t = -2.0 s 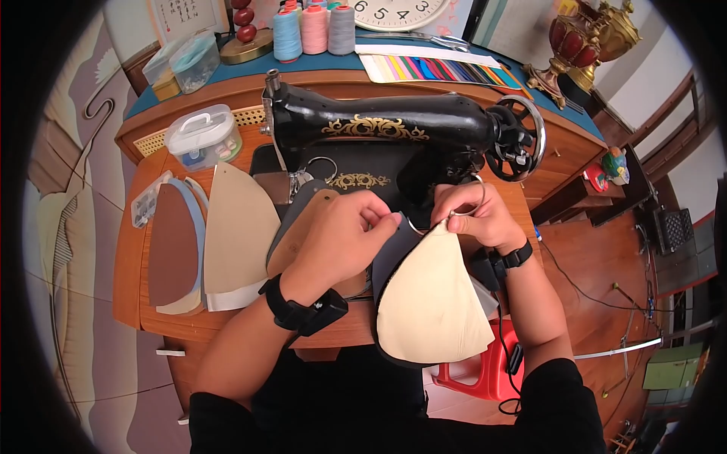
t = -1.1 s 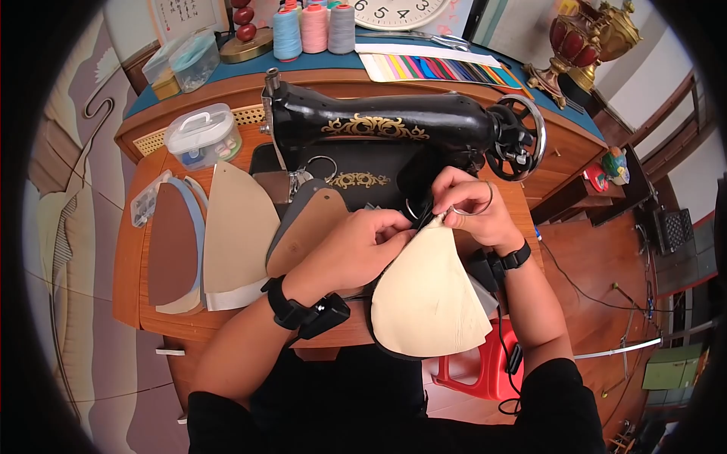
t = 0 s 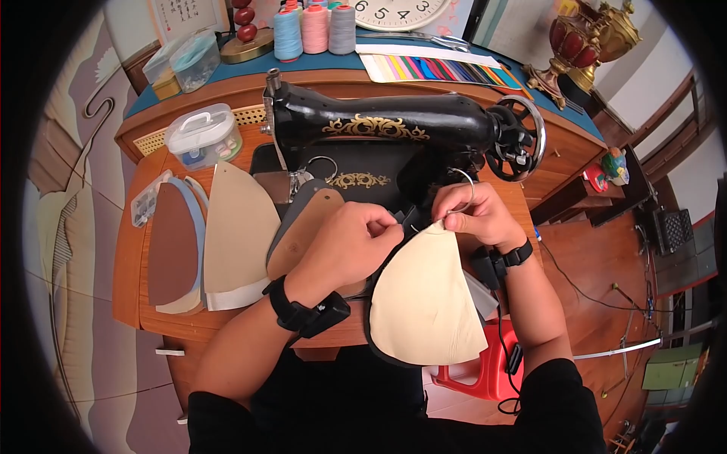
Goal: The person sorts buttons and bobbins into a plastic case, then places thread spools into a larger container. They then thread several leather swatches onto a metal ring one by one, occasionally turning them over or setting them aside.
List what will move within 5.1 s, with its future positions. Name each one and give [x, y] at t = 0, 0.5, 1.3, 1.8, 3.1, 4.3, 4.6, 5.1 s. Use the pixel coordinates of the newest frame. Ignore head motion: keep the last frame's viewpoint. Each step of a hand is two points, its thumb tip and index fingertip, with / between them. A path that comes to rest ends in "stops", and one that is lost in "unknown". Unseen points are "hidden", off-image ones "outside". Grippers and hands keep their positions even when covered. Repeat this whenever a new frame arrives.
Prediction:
stack of cream and dark leather swatches: [427, 302] [425, 306] [423, 293] [424, 294] [419, 297] [415, 292] stops
metal binder ring: [449, 211] [446, 216] [453, 202] stops
left hand: [397, 228]/[394, 235] [398, 227]/[395, 232] [411, 228]/[401, 244] [412, 229]/[407, 243] [406, 231]/[401, 233] [406, 225]/[400, 233] [418, 236]/[422, 246] [413, 222]/[410, 236]
right hand: [443, 224]/[438, 220] [440, 229]/[437, 226] [446, 212]/[441, 208] [442, 215]/[435, 208] [442, 214]/[435, 212] [450, 208]/[443, 207] [447, 209]/[437, 204] [444, 214]/[431, 202]

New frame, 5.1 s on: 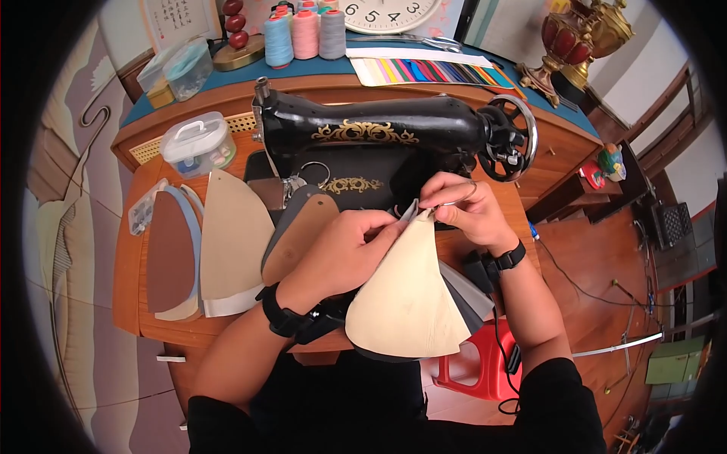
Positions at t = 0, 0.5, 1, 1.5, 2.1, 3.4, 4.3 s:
metal binder ring: [443, 204] [442, 205] [446, 207] [439, 200] [441, 203] [424, 192] [443, 209]
left hand: [404, 226]/[402, 240] [394, 226]/[397, 232] [396, 230]/[393, 233] [376, 210]/[369, 210] [406, 242]/[399, 243] [402, 236]/[391, 242] [397, 229]/[383, 237]
right hand: [435, 217]/[422, 205] [434, 214]/[423, 205] [438, 216]/[428, 215] [435, 219]/[426, 217] [434, 214]/[428, 207] [428, 202]/[416, 200] [453, 204]/[447, 212]

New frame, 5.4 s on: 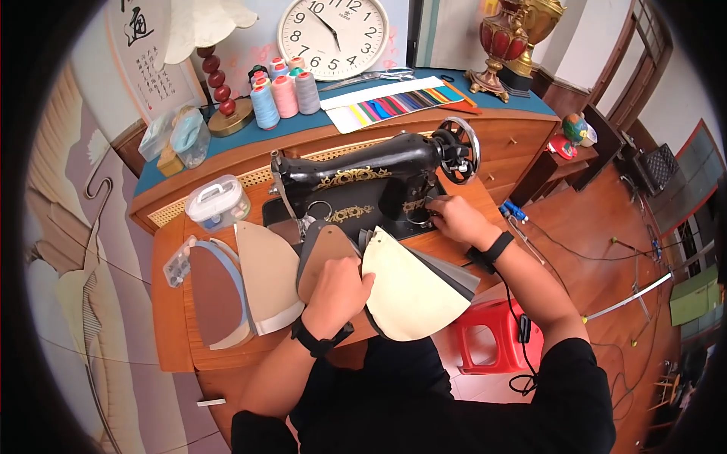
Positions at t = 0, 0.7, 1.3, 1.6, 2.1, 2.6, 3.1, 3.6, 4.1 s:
stack of cream and dark leather swatches: [411, 288] [406, 290] [425, 284] [462, 268] [479, 260] [475, 260] [455, 255] stops
stack of small brown and gray leather swatches: [327, 252] [327, 252] [341, 267] [355, 270] [370, 271] [378, 271] [374, 273] [394, 269] [390, 262]
left hand: [372, 275]/[359, 269] [316, 280]/[296, 256] [329, 266]/[308, 250] [345, 271]/[319, 247] [355, 268]/[319, 240] [369, 271]/[334, 241] [372, 284]/[337, 257] [388, 289]/[362, 257] [236, 314]/[220, 300]
right hand: [436, 218]/[429, 209] [411, 283]/[403, 244] [435, 282]/[435, 243] [472, 263]/[472, 230] [487, 252]/[486, 224] [475, 249]/[479, 218] [397, 284]/[394, 247] [381, 265]/[377, 238] [326, 210]/[336, 203]

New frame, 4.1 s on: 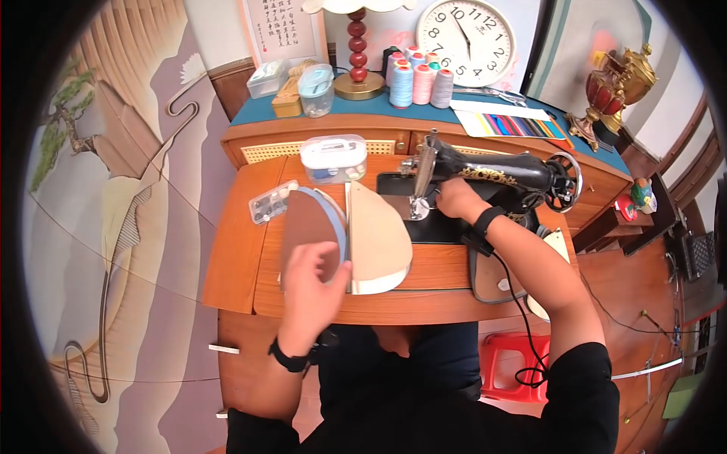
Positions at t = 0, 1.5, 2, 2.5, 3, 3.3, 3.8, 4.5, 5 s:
second metal binder ring: hidden [371, 196] [358, 185] [341, 188] [335, 191] [334, 187] [337, 184] stops
dark brown leather swatch: [309, 230] [338, 260] stops
light blue leather swatch: [337, 225] [303, 223] [305, 238] stops
left hand: [347, 265]/[332, 247] [333, 263]/[311, 256] [315, 197]/[303, 197] [311, 203]/[301, 209] [314, 215]/[311, 207] [313, 212]/[310, 204] [318, 208]/[316, 202] stops
right hand: [437, 199]/[445, 195] [372, 187]/[374, 199] [366, 173]/[363, 184] [353, 170]/[349, 181] [342, 177]/[339, 186] [339, 170]/[336, 179] [333, 182]/[337, 185] [334, 187]/[339, 199] [335, 187]/[340, 198]

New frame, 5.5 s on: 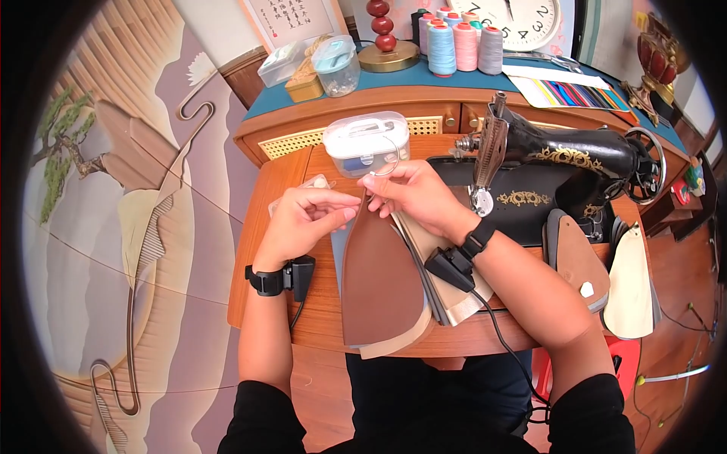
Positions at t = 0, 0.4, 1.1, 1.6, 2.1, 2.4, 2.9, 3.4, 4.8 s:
second metal binder ring: [381, 174] [374, 177] [374, 177] [375, 176] [378, 171] [378, 172] [384, 176] [378, 176] [371, 188]
dark brown leather swatch: [381, 276] [379, 278] [378, 277] [378, 278] [377, 276] [376, 276] [377, 278] [376, 280] [432, 272]
light blue leather swatch: [337, 247] [338, 234] [338, 230] [338, 234] [338, 237] [337, 238] [337, 234] [341, 243] [368, 241]
beige leather swatch: [402, 340] [402, 340] [402, 340] [402, 340] [402, 340] [402, 340] [402, 340] [403, 337] [382, 291]
left hand: [351, 214]/[356, 203] [335, 215]/[322, 214] [333, 207]/[332, 199] [341, 214]/[341, 199] [341, 206]/[342, 199] [344, 204]/[347, 206] [339, 195]/[343, 201] [345, 217]/[341, 210] [350, 234]/[338, 220]
right hand: [367, 178]/[369, 191] [367, 182]/[367, 195] [369, 182]/[368, 195] [369, 181]/[370, 195] [369, 181]/[366, 192] [370, 181]/[362, 190] [367, 181]/[364, 201] [372, 179]/[370, 198] [367, 193]/[373, 209]

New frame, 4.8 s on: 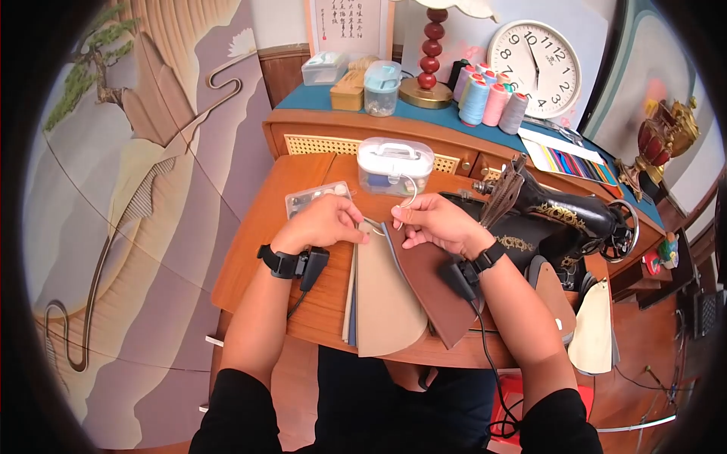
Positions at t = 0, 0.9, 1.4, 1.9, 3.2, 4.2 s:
second metal binder ring: [400, 204] [401, 202] [402, 197] [410, 188] [416, 197] [409, 194]
light blue leather swatch: [392, 247] [387, 242] [385, 237] [385, 225] [390, 232] [400, 241]
left hand: [366, 241]/[356, 226] [369, 220]/[369, 212] [371, 214]/[369, 206] [369, 213]/[371, 213] [375, 208]/[374, 214] [362, 209]/[363, 222]
right hand: [396, 208]/[396, 222] [391, 207]/[395, 226] [390, 203]/[392, 221] [400, 189]/[396, 205] [406, 195]/[399, 206] [399, 205]/[402, 221]

